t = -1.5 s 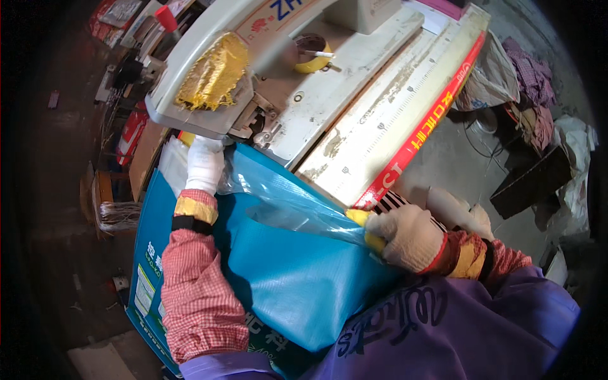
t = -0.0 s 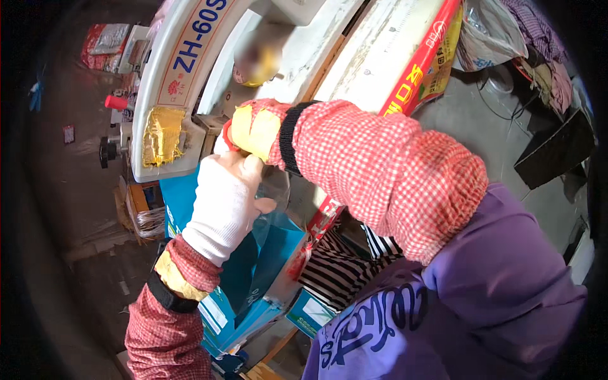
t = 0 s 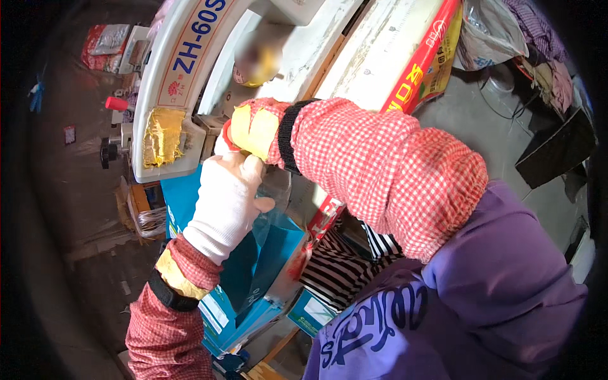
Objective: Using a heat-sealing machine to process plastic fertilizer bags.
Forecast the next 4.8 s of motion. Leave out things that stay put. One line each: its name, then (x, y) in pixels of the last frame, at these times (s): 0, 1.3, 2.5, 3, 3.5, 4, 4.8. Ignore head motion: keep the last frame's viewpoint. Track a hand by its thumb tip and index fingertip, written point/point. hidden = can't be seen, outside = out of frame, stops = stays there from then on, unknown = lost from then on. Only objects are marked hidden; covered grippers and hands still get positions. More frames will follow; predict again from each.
teal fertilizer bag with clear liner: (233, 261) (199, 245) (175, 240) (189, 262) (189, 252) (174, 232) (158, 241)
left hand: (262, 192)/(257, 171) (315, 328)/(298, 325) (295, 290)/(278, 290) (304, 310)/(294, 309) (293, 345)/(270, 340) (263, 288)/(256, 278) (236, 201)/(234, 203)
right hand: (244, 147)/(242, 142) (282, 268)/(287, 264) (274, 195)/(259, 205) (262, 182)/(260, 193) (246, 208)/(246, 199) (259, 185)/(257, 181) (237, 196)/(236, 185)

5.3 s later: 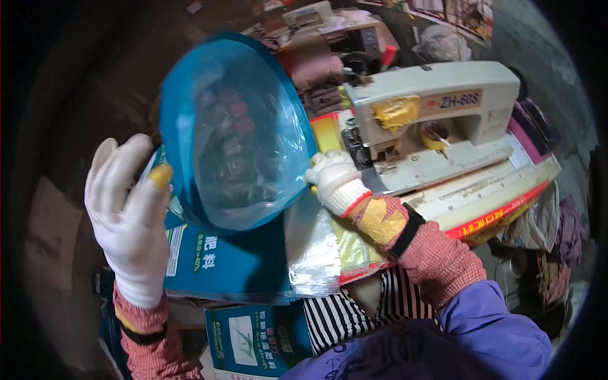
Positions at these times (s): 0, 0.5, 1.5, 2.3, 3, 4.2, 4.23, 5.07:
teal fertilizer bag with clear liner: (223, 142) (235, 180) (226, 276) (210, 296) (242, 353) (282, 339) stops
teal fertilizer bag with clear liner: (223, 261) (223, 261) (223, 261) (223, 261) (223, 261) (223, 261) (223, 261) (225, 244)
left hand: (162, 189)/(160, 173) (196, 227)/(195, 218) (245, 359)/(243, 350) (254, 372)/(255, 365) outside (268, 314)/(261, 308) (277, 301)/(267, 292) (289, 305)/(297, 297)
right hand: (322, 177)/(321, 173) (367, 181)/(366, 166) (304, 253)/(300, 243) (271, 218)/(252, 206) (292, 305)/(295, 297) (328, 324)/(324, 324) (325, 325)/(321, 323) (298, 240)/(302, 249)

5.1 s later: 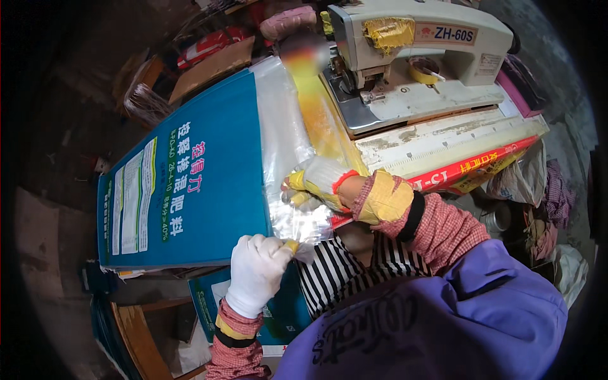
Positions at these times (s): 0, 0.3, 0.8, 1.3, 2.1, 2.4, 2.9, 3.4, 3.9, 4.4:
teal fertilizer bag with clear liner: (190, 185) (181, 188) (180, 192) (194, 211) (196, 243) (191, 193) (218, 198) (210, 205) (275, 227) (281, 227)
left hand: (277, 260)/(286, 249) (264, 192)/(257, 187) (208, 233)/(198, 236) (308, 355)/(318, 322) (201, 89)/(212, 67) (220, 2)/outside (247, 2)/(244, 4) (241, 1)/(236, 4) (308, 89)/(320, 77) (325, 88)/(328, 86)
right hand: (280, 180)/(285, 191) (245, 180)/(262, 178) (236, 198)/(229, 195) (240, 91)/(223, 108) (221, 159)/(216, 150) (264, 261)/(268, 254) (364, 156)/(378, 133) (328, 179)/(330, 171) (408, 218)/(404, 220) (424, 225)/(417, 222)

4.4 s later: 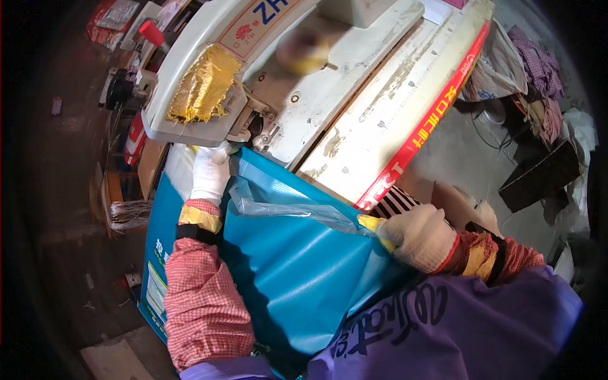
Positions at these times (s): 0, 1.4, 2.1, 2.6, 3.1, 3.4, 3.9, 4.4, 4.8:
teal fertilizer bag with clear liner: (290, 266) (251, 188) (215, 224) (175, 222) (185, 231) (185, 219) (205, 236) (214, 270) (179, 225)
left hand: (227, 148)/(229, 142) (339, 251)/(349, 230) (349, 334)/(330, 330) (319, 320)/(311, 324) (248, 318)/(244, 324) (355, 304)/(343, 303) (309, 363)/(293, 363) (235, 259)/(225, 202) (332, 278)/(309, 280)
right hand: (397, 240)/(390, 234) (291, 143)/(284, 138) (251, 194)/(260, 191) (255, 202)/(252, 191) (256, 164)/(259, 175) (270, 179)/(277, 195) (273, 174)/(287, 192) (265, 216)/(263, 206) (267, 203)/(268, 199)

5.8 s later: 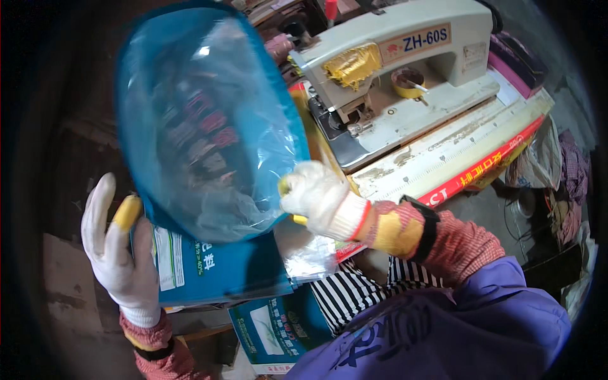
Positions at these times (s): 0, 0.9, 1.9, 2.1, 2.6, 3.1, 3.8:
teal fertilizer bag with clear liner: (209, 133) (215, 248) (224, 307) (234, 312) (268, 343) (276, 333) (234, 335)
teal fertilizer bag with clear liner: (219, 266) (219, 266) (219, 266) (219, 266) (219, 266) (219, 266) (199, 248)
left hand: (130, 219)/(127, 191) (179, 294)/(179, 287) (295, 352)/(295, 350) (327, 358)/(324, 357) (361, 364)/(356, 360) (349, 351)/(349, 354) (295, 226)/(285, 218)
right hand: (291, 199)/(288, 195) (294, 342)/(272, 343) (318, 200)/(306, 194) (327, 254)/(309, 250) (298, 286)/(307, 276) (313, 281)/(314, 273) (328, 292)/(319, 291)

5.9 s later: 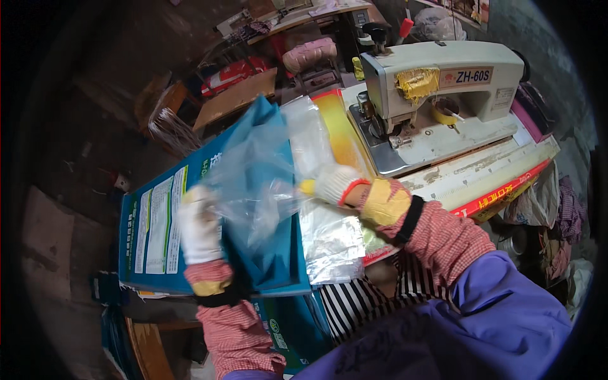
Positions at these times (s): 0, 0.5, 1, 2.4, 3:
teal fertilizer bag with clear liner: (209, 223) (220, 214) (221, 239) (256, 216) (265, 227)
left hand: (212, 191)/(217, 195) (224, 222)/(221, 224) (301, 339)/(304, 333) (295, 39)/(291, 40) (312, 51)/(310, 49)
right hand: (304, 189)/(315, 188) (291, 312)/(283, 302) (280, 155)/(270, 142) (346, 266)/(343, 257) (368, 220)/(358, 220)

